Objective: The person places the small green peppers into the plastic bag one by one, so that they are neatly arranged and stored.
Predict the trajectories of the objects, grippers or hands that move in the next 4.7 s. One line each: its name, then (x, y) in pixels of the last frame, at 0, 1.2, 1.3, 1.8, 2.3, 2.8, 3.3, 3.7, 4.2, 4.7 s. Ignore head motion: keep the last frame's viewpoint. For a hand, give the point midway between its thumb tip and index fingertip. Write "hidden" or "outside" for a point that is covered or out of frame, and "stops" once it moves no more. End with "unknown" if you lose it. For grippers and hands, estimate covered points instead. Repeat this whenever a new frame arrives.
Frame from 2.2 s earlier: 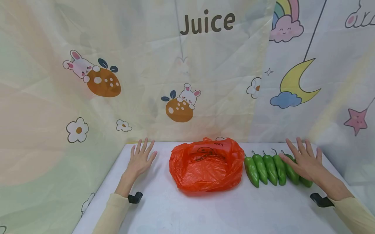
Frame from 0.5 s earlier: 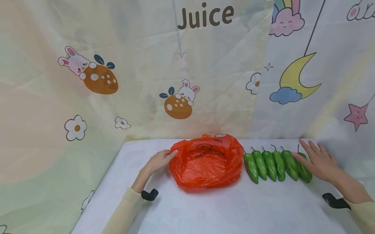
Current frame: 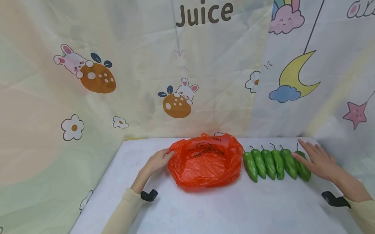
small green pepper: (302, 166) (302, 166) (303, 166) (303, 165) (304, 167) (305, 165) (307, 163) (306, 160) (303, 158) (301, 157)
right hand: (300, 147) (300, 159) (300, 159) (299, 161) (300, 162) (302, 160) (304, 157) (303, 155) (300, 154) (297, 153)

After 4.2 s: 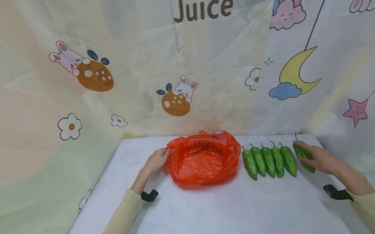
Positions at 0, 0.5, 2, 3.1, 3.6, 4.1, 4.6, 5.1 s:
small green pepper: (304, 157) (302, 155) (280, 154) (261, 149) (251, 147) (239, 146) (226, 145) (213, 153)
right hand: (301, 151) (297, 151) (274, 150) (255, 146) (245, 146) (230, 144) (217, 143) (206, 152)

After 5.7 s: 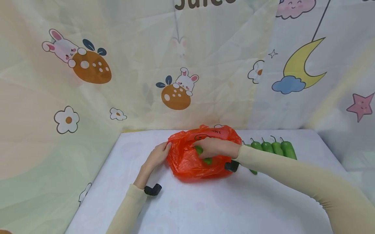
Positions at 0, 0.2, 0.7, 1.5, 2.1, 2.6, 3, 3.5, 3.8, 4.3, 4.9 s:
right hand: (197, 153) (196, 153) (197, 155) (195, 153) (196, 151) (200, 147) (201, 146) (209, 145) (213, 142) (226, 137) (244, 136)

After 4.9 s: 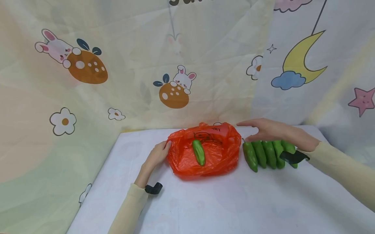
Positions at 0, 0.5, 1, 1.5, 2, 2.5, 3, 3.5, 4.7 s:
small green pepper: (290, 153) (290, 153) (290, 153) (290, 153) (289, 152) (289, 151) (288, 150) (291, 150) (292, 145)
right hand: (243, 134) (263, 134) (281, 137) (287, 146) (289, 149) (289, 151) (289, 151) (291, 150) (292, 144)

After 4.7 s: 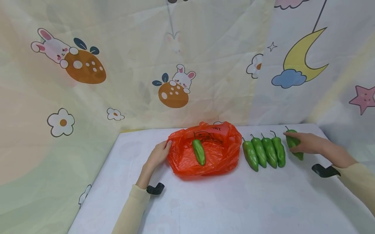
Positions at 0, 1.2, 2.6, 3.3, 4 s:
small green pepper: (295, 145) (286, 142) (261, 138) (245, 140) (226, 142)
right hand: (292, 143) (282, 142) (255, 141) (237, 141) (219, 143)

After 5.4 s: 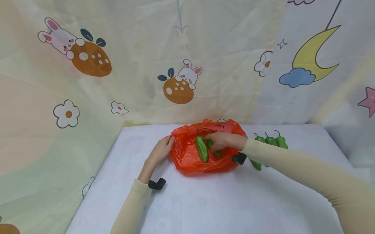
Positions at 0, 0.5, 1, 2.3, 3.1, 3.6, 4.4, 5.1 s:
right hand: (209, 147) (207, 148) (208, 148) (210, 148) (217, 145) (225, 141) (237, 141) (253, 138)

